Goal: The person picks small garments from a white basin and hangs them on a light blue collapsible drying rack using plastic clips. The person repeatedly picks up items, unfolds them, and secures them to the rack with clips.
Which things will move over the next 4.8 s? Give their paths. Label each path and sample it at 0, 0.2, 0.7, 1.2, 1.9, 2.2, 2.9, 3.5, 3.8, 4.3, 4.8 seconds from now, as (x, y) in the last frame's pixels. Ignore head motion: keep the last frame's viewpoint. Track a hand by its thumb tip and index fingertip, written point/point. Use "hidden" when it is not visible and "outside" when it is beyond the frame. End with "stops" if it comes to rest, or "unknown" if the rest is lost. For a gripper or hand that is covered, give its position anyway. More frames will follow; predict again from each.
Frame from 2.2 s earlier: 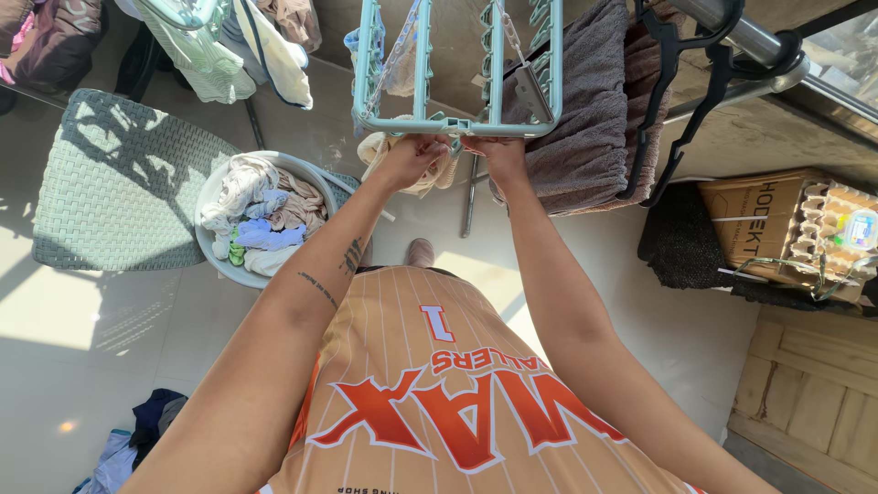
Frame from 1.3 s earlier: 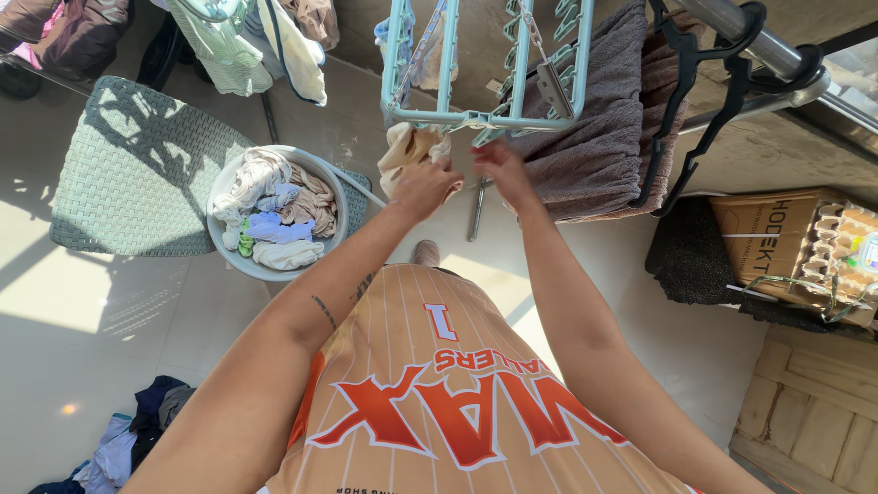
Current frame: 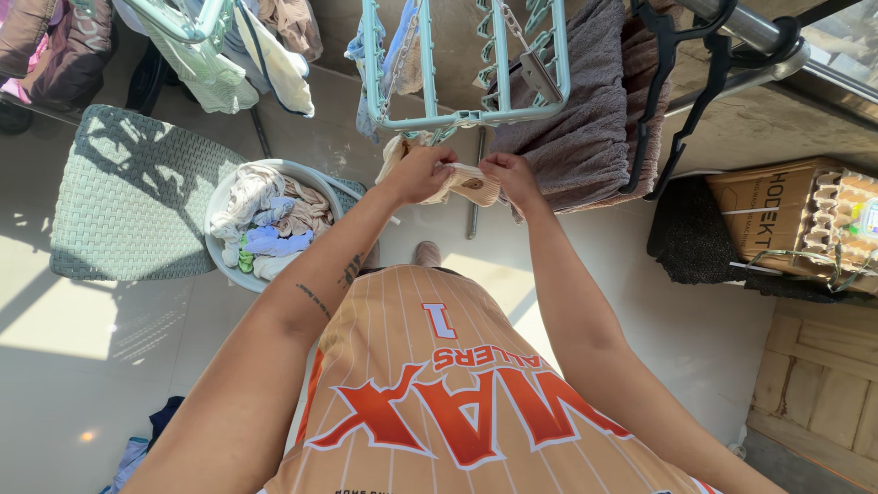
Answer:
light blue clip drying rack: (465, 58) (465, 58) (461, 58) (462, 60) (456, 64) (456, 66) (471, 46) (450, 56) (454, 62) (449, 74) (464, 74)
cream garment with brown prints: (446, 176) (443, 171) (404, 152) (424, 159) (418, 164) (411, 171) (345, 72) stops
left hand: (452, 169)/(454, 163) (456, 175)/(453, 165) (457, 165)/(457, 158) (447, 148)/(447, 142) (446, 153)/(451, 150) (449, 158)/(448, 151) (407, 175)/(402, 150) (413, 198)/(407, 181) (397, 143)/(381, 135) (346, 108)/(347, 98) (342, 129)/(343, 115)
right hand: (483, 166)/(481, 169) (473, 161)/(473, 161) (463, 125)/(475, 120) (470, 129)/(477, 115) (470, 144)/(474, 126) (467, 147)/(469, 127) (532, 140)/(535, 129) (464, 143)/(465, 146) (429, 151)/(425, 153) (479, 130)/(475, 135) (479, 127)/(471, 137)

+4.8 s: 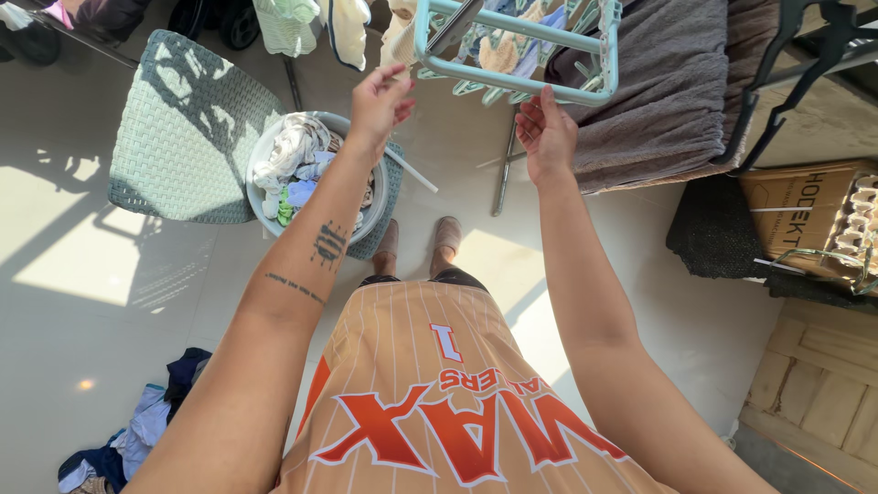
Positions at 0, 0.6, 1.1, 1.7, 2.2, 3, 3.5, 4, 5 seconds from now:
light blue clip drying rack: (517, 41) (526, 40) (506, 11) stops
white patterned garment: (289, 144) (289, 144) (289, 144) (289, 144) (279, 131) (219, 149) (300, 177) (369, 147) (438, 205)
left hand: (405, 83)/(404, 69) (449, 33)/(434, 2) (282, 145)/(274, 144) (309, 205)/(297, 193) (285, 148)/(265, 136) (195, 120)/(203, 125) (228, 151)/(221, 144) (248, 134)/(235, 138) (443, 187)/(447, 167)
right hand: (548, 91)/(536, 102) (506, 107)/(493, 119) (397, 170)/(394, 177) (314, 173)/(312, 161) (344, 200)/(344, 194) (301, 176)/(303, 149) (383, 179)/(395, 170) (496, 134)/(507, 133) (471, 211)/(480, 153)

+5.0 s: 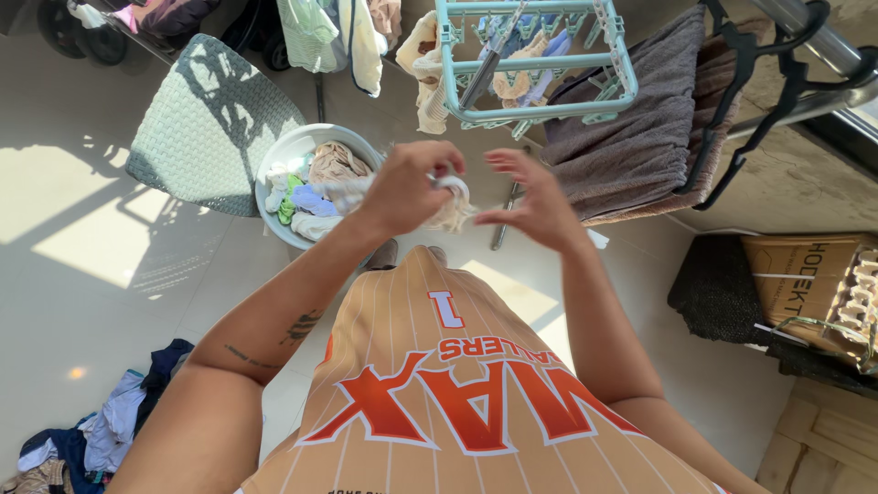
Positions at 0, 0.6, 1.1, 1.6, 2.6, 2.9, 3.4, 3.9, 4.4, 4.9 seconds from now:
white patterned garment: (447, 203) (466, 149) (491, 173) (438, 174) (535, 185) (495, 196) (495, 177) (536, 162) stops
left hand: (454, 185)/(459, 166) (452, 154)/(458, 120) (476, 184)/(479, 147) (442, 171)/(435, 151) (413, 156)/(407, 140) (462, 169)/(487, 144) (488, 214)/(492, 146) (468, 242)/(470, 230) (433, 151)/(431, 143) (439, 113)/(416, 109)
right hand: (479, 216)/(493, 161) (476, 223)/(487, 201) (517, 160)/(531, 144) (514, 186)/(539, 129) (692, 152)/(684, 161) (560, 219)/(567, 205) (516, 164)/(509, 135) (588, 120)/(590, 112) (655, 144)/(665, 135) (642, 177)/(655, 182)

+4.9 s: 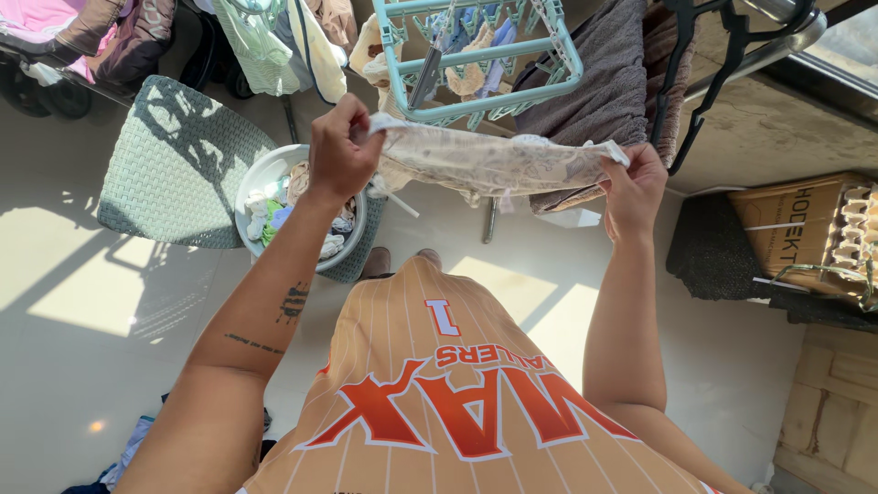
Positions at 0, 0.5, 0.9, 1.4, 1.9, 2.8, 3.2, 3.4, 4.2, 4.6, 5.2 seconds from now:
white patterned garment: (491, 162) (491, 188) (452, 207) (483, 193) (480, 192) (424, 173) (412, 173) (412, 167) (403, 182) (396, 176) (400, 172)
left hand: (386, 122)/(362, 121) (417, 163)/(415, 156) (473, 180)/(469, 173) (447, 166)/(444, 164) (468, 170)/(466, 170) (418, 148)/(418, 145) (414, 146)/(412, 147) (412, 143)/(409, 140) (405, 161)/(406, 156) (397, 154)/(397, 149) (399, 145)/(402, 142)
right hand: (605, 157)/(618, 160) (591, 181)/(583, 168) (481, 187)/(483, 175) (510, 152)/(508, 155) (488, 154)/(486, 157) (418, 133)/(431, 129) (407, 126)/(426, 108) (417, 127)/(424, 115) (424, 141)/(424, 125) (419, 132)/(421, 122) (419, 147)/(415, 126)

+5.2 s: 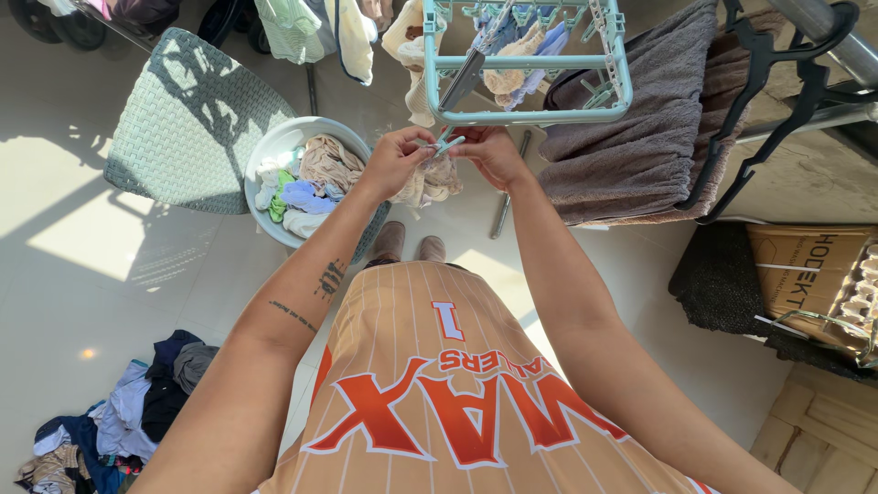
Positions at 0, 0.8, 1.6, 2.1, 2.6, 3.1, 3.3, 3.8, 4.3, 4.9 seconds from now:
white patterned garment: (431, 178) (427, 173) (461, 174) (460, 169) (435, 156) (467, 187) (460, 181) (440, 153) (462, 177) (452, 182)
left hand: (433, 150)/(436, 147) (406, 132)/(407, 131) (432, 151)/(430, 130) (464, 158)/(461, 152) (471, 171)/(467, 168) (480, 171)/(482, 168) (471, 154)/(473, 150) (466, 147)/(469, 141) (473, 146)/(476, 139) (466, 145)/(463, 143)
right hand: (453, 154)/(451, 131) (467, 185)/(474, 183) (476, 153)/(471, 152) (473, 148)/(471, 143) (479, 120)/(487, 111) (484, 128)/(485, 125) (489, 132)/(488, 126) (487, 133)/(484, 124) (488, 136)/(483, 127) (470, 166)/(470, 160)

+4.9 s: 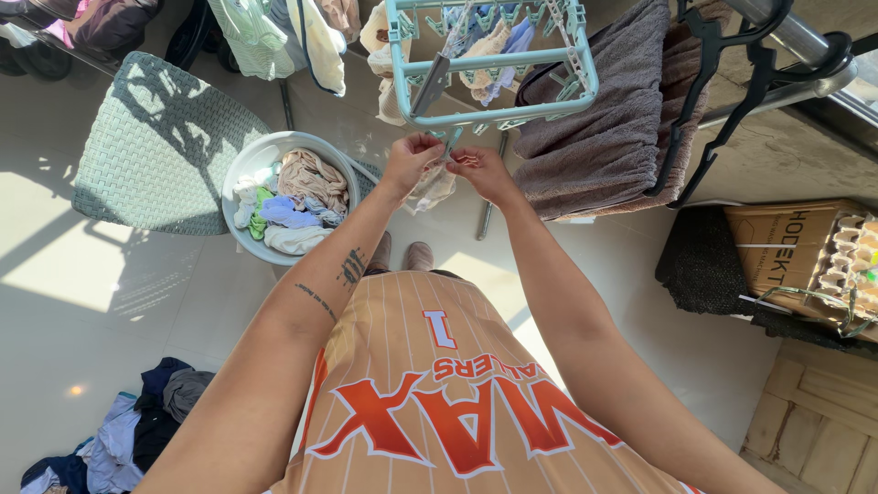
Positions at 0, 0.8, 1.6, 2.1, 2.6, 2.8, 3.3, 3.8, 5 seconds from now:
light blue clip drying rack: (491, 58) (472, 60) (470, 69) (466, 68) (481, 63) stops
white patterned garment: (431, 185) (442, 178) (437, 179) (449, 171) (430, 156) (418, 152) (444, 170) (455, 181) (464, 179)
left hand: (441, 147)/(439, 145) (434, 127)/(437, 130) (437, 140)/(440, 136) (427, 133)/(423, 131) (470, 203)/(458, 175) (463, 178)/(463, 173) (448, 161)/(463, 166) (443, 141)/(455, 157) (437, 194)/(442, 191)
right hand: (448, 168)/(447, 162) (454, 150)/(453, 148) (465, 194)/(469, 182) (508, 173)/(507, 165) (474, 164)/(472, 165) (471, 171)/(464, 163) (464, 193)/(473, 178) (488, 177)/(487, 178) (505, 162)/(501, 161)

